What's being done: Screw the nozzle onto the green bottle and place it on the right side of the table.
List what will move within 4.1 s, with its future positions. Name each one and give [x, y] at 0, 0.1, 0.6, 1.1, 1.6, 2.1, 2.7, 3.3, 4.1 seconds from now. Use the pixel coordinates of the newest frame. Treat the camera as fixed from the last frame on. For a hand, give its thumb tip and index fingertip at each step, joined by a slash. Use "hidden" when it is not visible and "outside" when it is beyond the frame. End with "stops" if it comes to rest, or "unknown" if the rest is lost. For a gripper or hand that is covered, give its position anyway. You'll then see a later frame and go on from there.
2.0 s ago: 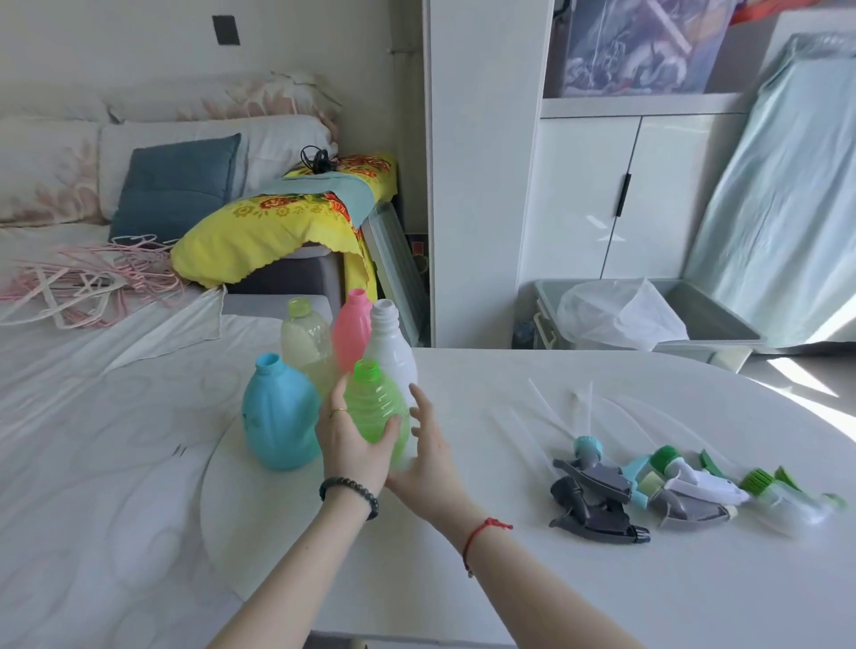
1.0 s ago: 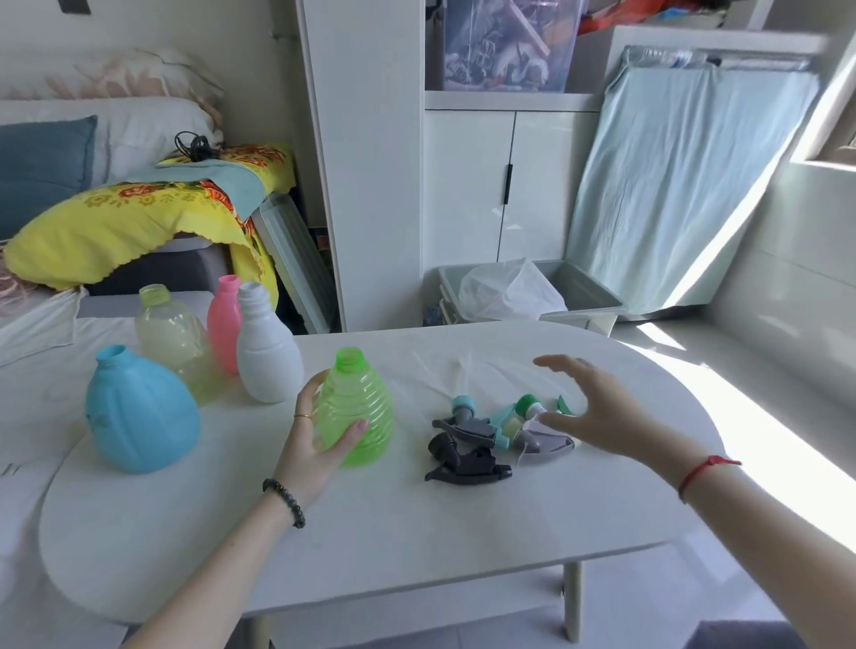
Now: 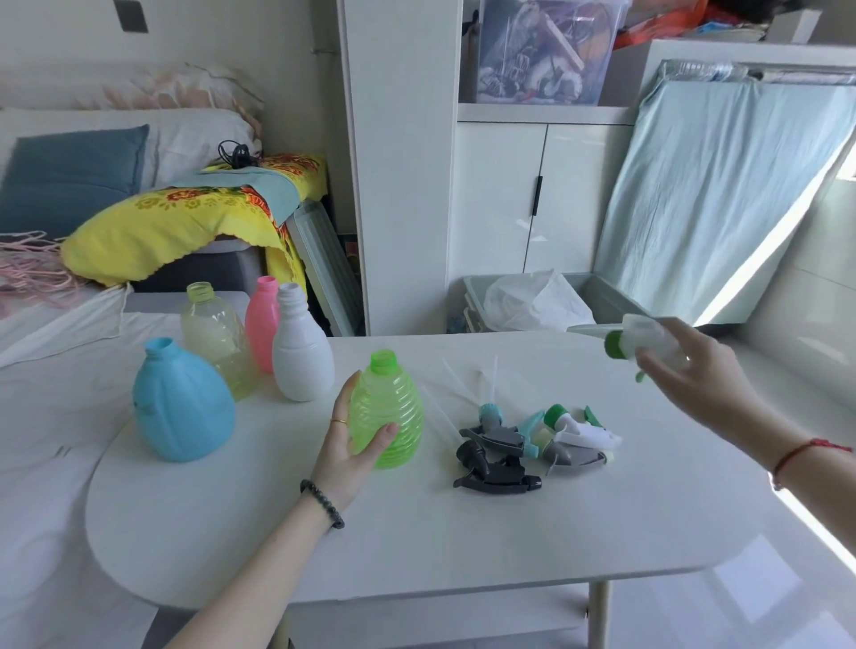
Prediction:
white spray nozzle with dark green trigger: [582, 432] [582, 432] [582, 432] [574, 376] [476, 241] [413, 262] [380, 324] [383, 334] [389, 338]
translucent spray nozzle with green collar: [646, 340] [615, 331] [636, 431] [632, 431] stops
right hand: [639, 351]/[633, 323] [606, 342]/[601, 308] [625, 443]/[605, 397] [570, 377]/[559, 360] [452, 240]/[467, 263] [397, 268]/[408, 270] [378, 336]/[370, 321] [378, 344]/[389, 341] [371, 332]/[367, 329]

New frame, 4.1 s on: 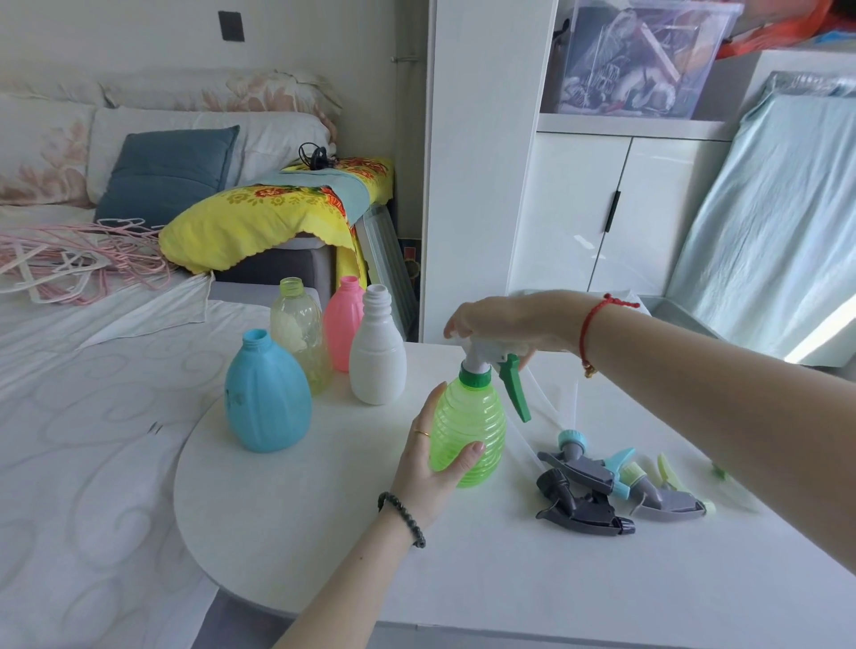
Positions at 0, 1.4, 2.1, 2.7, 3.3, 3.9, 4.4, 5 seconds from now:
green ribbed bottle: [469, 431] [470, 431] [470, 431] [469, 433] [470, 433] [472, 436] [473, 436] [572, 356]
white spray nozzle with dark green trigger: [486, 352] [464, 332] [472, 336] [470, 339] [468, 339] [471, 340] [475, 342] [590, 255]
left hand: [485, 443]/[447, 384] [487, 442]/[449, 383] [484, 440]/[447, 382] [486, 439]/[448, 381] [487, 442]/[450, 381] [482, 444]/[453, 386] [483, 443]/[454, 388] [550, 349]/[546, 322]
right hand: [465, 344]/[454, 339] [450, 357]/[484, 355] [445, 370]/[483, 369] [465, 373]/[468, 364] [463, 384]/[473, 371] [460, 384]/[458, 367] [468, 370]/[463, 374] [569, 374]/[594, 301]

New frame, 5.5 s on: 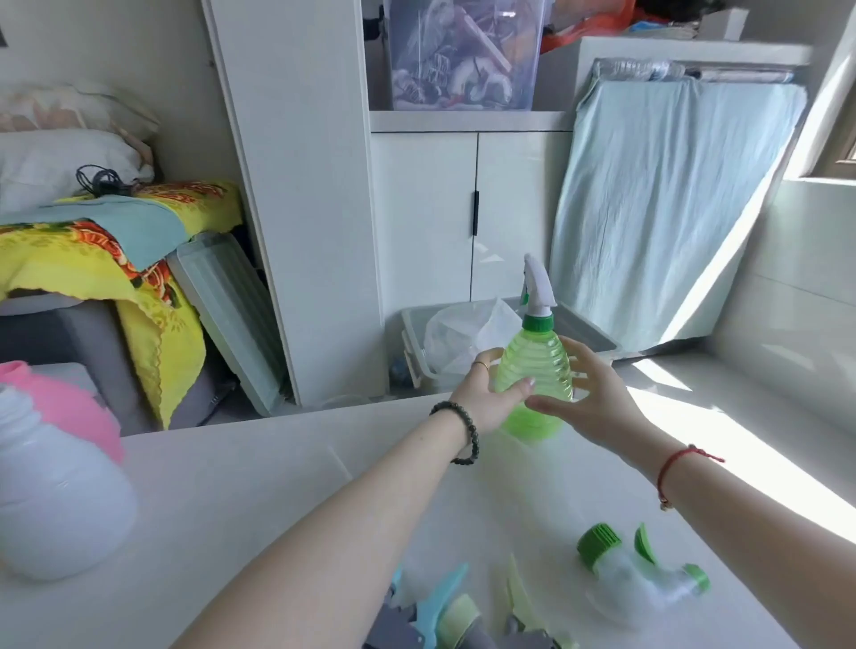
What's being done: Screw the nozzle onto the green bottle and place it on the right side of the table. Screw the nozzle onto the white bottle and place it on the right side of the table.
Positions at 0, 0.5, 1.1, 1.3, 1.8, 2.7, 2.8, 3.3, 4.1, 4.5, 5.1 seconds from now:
green ribbed bottle: [534, 381] [523, 403] stops
white bottle: [53, 492] [53, 492] [53, 492] [52, 468] [116, 602] outside outside outside outside stops
translucent spray nozzle with green collar: [639, 577] [639, 577] [639, 577] [639, 577] [639, 577] [639, 577] [639, 577] [626, 570] hidden outside outside
left hand: [533, 376]/[506, 347] [428, 424]/[393, 371] [3, 487]/outside [36, 451]/outside [54, 630]/[82, 516] outside/[138, 573] outside/[141, 570] outside/[143, 567] outside/[141, 569] outside/[141, 578] outside/[142, 584]
right hand: [523, 400]/[544, 334] [545, 410]/[588, 339] [33, 579]/[116, 432] [21, 567]/[93, 433] outside/[93, 561] outside/[412, 576] outside/[408, 579] [594, 643]/[577, 533] unknown

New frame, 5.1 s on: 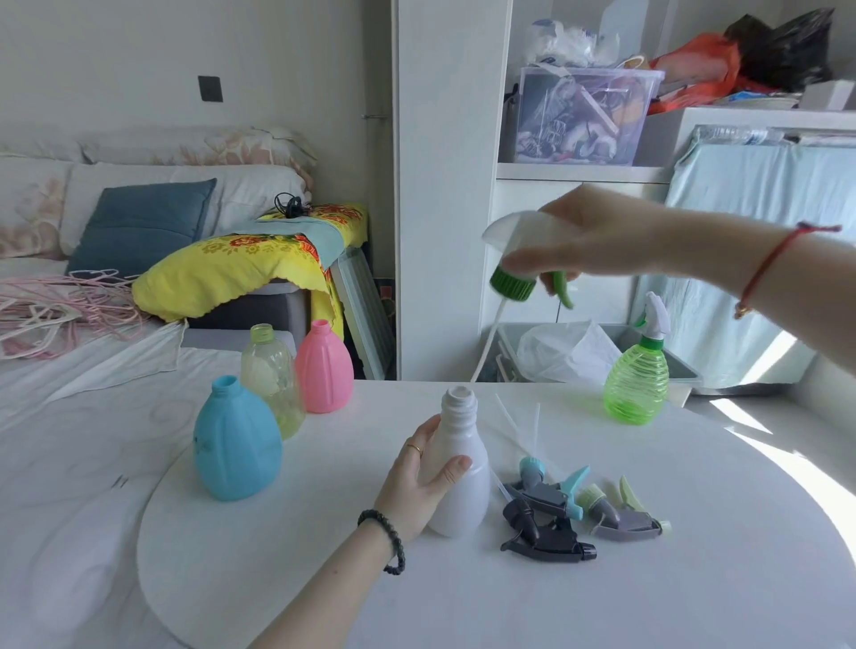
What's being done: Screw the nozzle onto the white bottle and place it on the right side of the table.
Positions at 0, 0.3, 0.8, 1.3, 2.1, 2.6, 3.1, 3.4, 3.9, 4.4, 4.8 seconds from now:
white bottle: [457, 468] [457, 469] [456, 468] [457, 469] [456, 470] [455, 473] [456, 476] [457, 477] [469, 478] [606, 384] [708, 428]
translucent spray nozzle with green collar: [527, 244] [467, 354] [457, 361] [460, 361] [458, 362] [469, 366] [463, 373] [460, 374] [472, 371] [632, 271] [740, 337]
left hand: [471, 460]/[459, 422] [473, 459]/[460, 422] [475, 457]/[462, 419] [473, 458]/[459, 418] [475, 458]/[461, 418] [464, 456]/[458, 419] [462, 458]/[461, 427] [465, 457]/[462, 425] [476, 516]/[438, 451] [593, 399]/[571, 348] [685, 448]/[667, 398]
right hand: [498, 267]/[523, 275] [448, 379]/[476, 365] [445, 395]/[472, 373] [432, 397]/[458, 355] [441, 396]/[442, 342] [487, 404]/[452, 370] [453, 416]/[438, 386] [450, 413]/[442, 388] [456, 483]/[454, 428] [579, 390]/[607, 340] [682, 423]/[716, 392]

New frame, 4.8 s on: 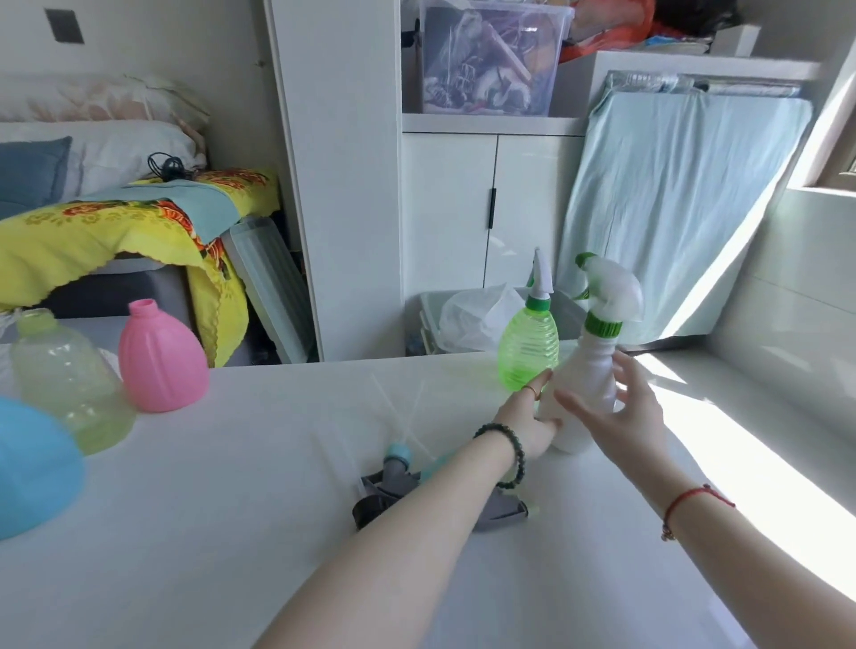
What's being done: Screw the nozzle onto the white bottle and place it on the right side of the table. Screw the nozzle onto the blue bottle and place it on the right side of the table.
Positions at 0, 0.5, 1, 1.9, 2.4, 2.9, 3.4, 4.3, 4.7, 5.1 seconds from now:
white bottle: [580, 393] [536, 410] stops
blue bottle: [29, 468] [29, 468] [29, 468] [241, 482] [250, 479] [255, 478] [261, 475] stops
translucent spray nozzle with green collar: [610, 290] [594, 282] stops
gray spray nozzle with blue trigger: [400, 476] [400, 476] [400, 476] [400, 476] [361, 432] [203, 211] [199, 368] [237, 385] [235, 390] [216, 361]
left hand: [560, 417]/[547, 363] [474, 431]/[452, 372] [31, 415]/outside [234, 516]/[207, 420] [233, 527]/[211, 431] [235, 526]/[213, 429] stops
right hand: [555, 391]/[592, 354] [549, 423]/[607, 358] [112, 473]/[156, 369] [307, 497]/[292, 420] [369, 440]/[351, 408] [203, 176]/[188, 200] [191, 372]/[183, 366] [173, 338]/[223, 361] [201, 385]/[177, 376] [149, 373]/[236, 382]

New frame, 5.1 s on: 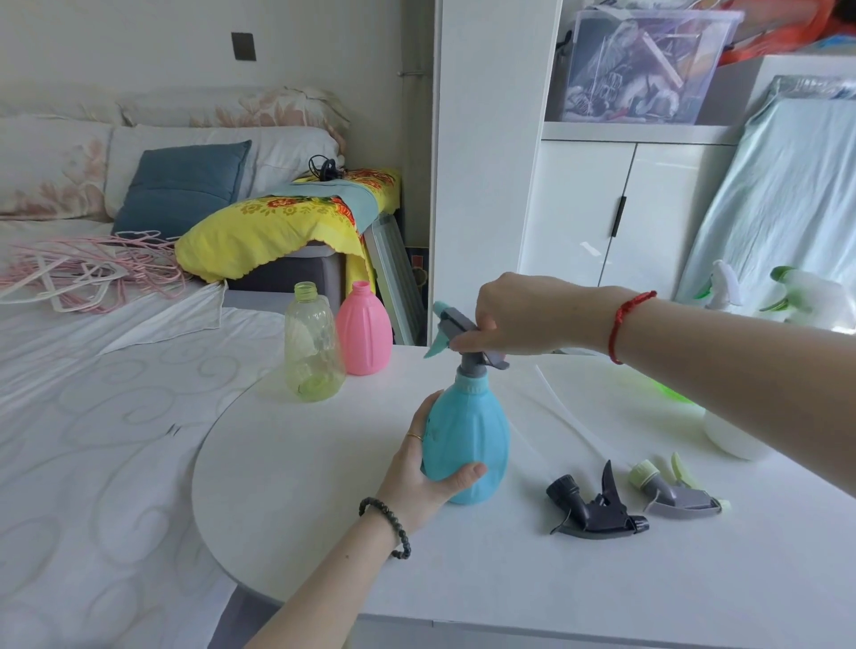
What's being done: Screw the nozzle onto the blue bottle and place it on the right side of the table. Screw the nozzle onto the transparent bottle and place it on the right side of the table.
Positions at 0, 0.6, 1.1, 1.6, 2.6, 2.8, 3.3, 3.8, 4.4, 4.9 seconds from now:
blue bottle: [465, 440] [465, 440] [465, 441] [466, 442] [739, 440] [829, 501] [821, 503] stops
transparent yellowish bottle: [313, 344] [313, 344] [313, 344] [313, 344] [313, 344] [313, 344] [313, 344] [311, 341] [372, 364] [459, 428]
gray spray nozzle with blue trigger: [464, 337] [488, 360] [456, 348] [459, 341] [780, 320] outside outside stops
left hand: [486, 466]/[451, 394] [488, 466]/[450, 394] [487, 466]/[451, 393] [485, 468]/[454, 397] [744, 456]/[727, 393] [851, 510]/[812, 451] [799, 489]/[742, 412] [344, 324]/[282, 294] [393, 371]/[362, 338] [486, 453]/[453, 390]
right hand: [444, 340]/[508, 354] [440, 342]/[466, 345] [444, 340]/[487, 344] [440, 328]/[467, 339] [763, 489]/[831, 395] [851, 540]/outside outside [482, 399]/[499, 336] [371, 403]/[398, 331] [618, 468]/[578, 406]

